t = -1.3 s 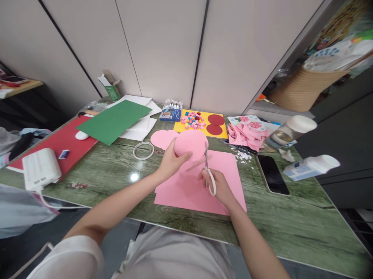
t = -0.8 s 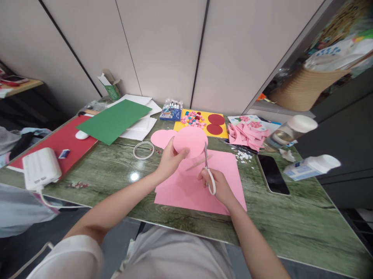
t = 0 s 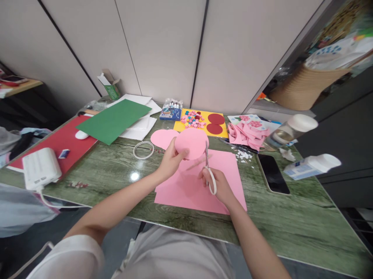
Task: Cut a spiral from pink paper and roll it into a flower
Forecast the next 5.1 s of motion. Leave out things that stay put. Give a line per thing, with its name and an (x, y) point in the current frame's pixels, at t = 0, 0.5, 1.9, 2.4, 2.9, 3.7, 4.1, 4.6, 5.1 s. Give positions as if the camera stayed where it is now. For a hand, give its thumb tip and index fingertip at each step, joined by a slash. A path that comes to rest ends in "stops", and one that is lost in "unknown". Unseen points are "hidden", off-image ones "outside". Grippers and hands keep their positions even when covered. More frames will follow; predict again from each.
left hand: (189, 149)/(187, 143) (187, 146)/(185, 140) (185, 147)/(185, 143) (183, 148)/(186, 141) (178, 147)/(183, 136) (177, 144)/(179, 134) (180, 146)/(182, 136) stops

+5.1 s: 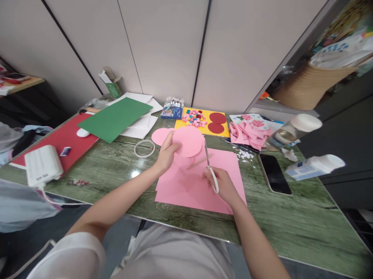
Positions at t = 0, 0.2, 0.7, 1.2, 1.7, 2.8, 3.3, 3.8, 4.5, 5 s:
white-handled scissors: (209, 167) (209, 167) (209, 168) (209, 167) (210, 168) (236, 162) (206, 169) stops
left hand: (179, 145)/(183, 135) (179, 145)/(183, 133) (180, 146)/(185, 137) (180, 145)/(182, 138) (187, 145)/(184, 136) (188, 143)/(186, 138) (186, 139)/(183, 135) (188, 143)/(186, 138) (190, 145)/(188, 141) (189, 143)/(188, 136)
right hand: (204, 170)/(208, 183) (203, 170)/(206, 182) (205, 169)/(203, 180) (204, 169)/(206, 183) (205, 168)/(204, 181) (246, 154)/(226, 158) (205, 174)/(195, 181) (205, 170)/(197, 179) (205, 169)/(197, 177) (204, 170)/(199, 180)

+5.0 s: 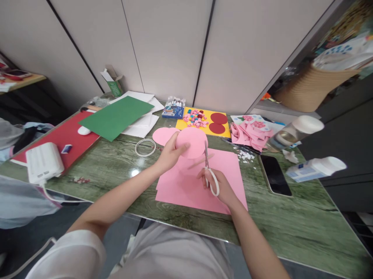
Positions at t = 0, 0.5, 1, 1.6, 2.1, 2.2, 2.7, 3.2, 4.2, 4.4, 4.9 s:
left hand: (190, 143)/(189, 136) (189, 142)/(188, 134) (194, 150)/(190, 137) (194, 150)/(191, 137) (193, 149)/(190, 137) (193, 149)/(190, 136) (192, 150)/(191, 139) (192, 150)/(190, 139) (187, 145)/(187, 136) (187, 147)/(187, 138) (188, 148)/(187, 141)

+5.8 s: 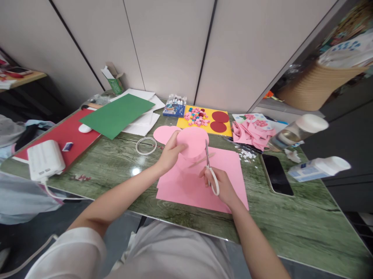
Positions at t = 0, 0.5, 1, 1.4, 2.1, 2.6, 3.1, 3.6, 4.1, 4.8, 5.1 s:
left hand: (187, 145)/(187, 138) (188, 147)/(189, 139) (186, 146)/(187, 140) (185, 143)/(185, 137) (194, 148)/(191, 136) (192, 148)/(190, 135) (191, 145)/(188, 134) (190, 146)/(189, 138) (189, 146)/(189, 138) (184, 144)/(186, 135) (194, 148)/(189, 135)

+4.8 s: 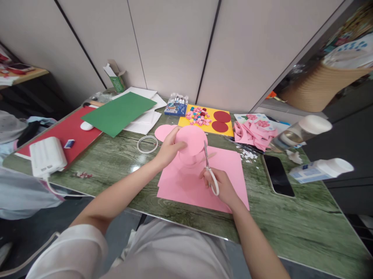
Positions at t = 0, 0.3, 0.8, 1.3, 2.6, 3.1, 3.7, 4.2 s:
pink paper circle: (191, 141) (196, 139) (197, 143) stops
left hand: (186, 143)/(188, 134) (196, 147)/(191, 134) (195, 150)/(193, 137) (193, 149)/(190, 132) (195, 149)/(192, 137) (193, 147)/(191, 138) stops

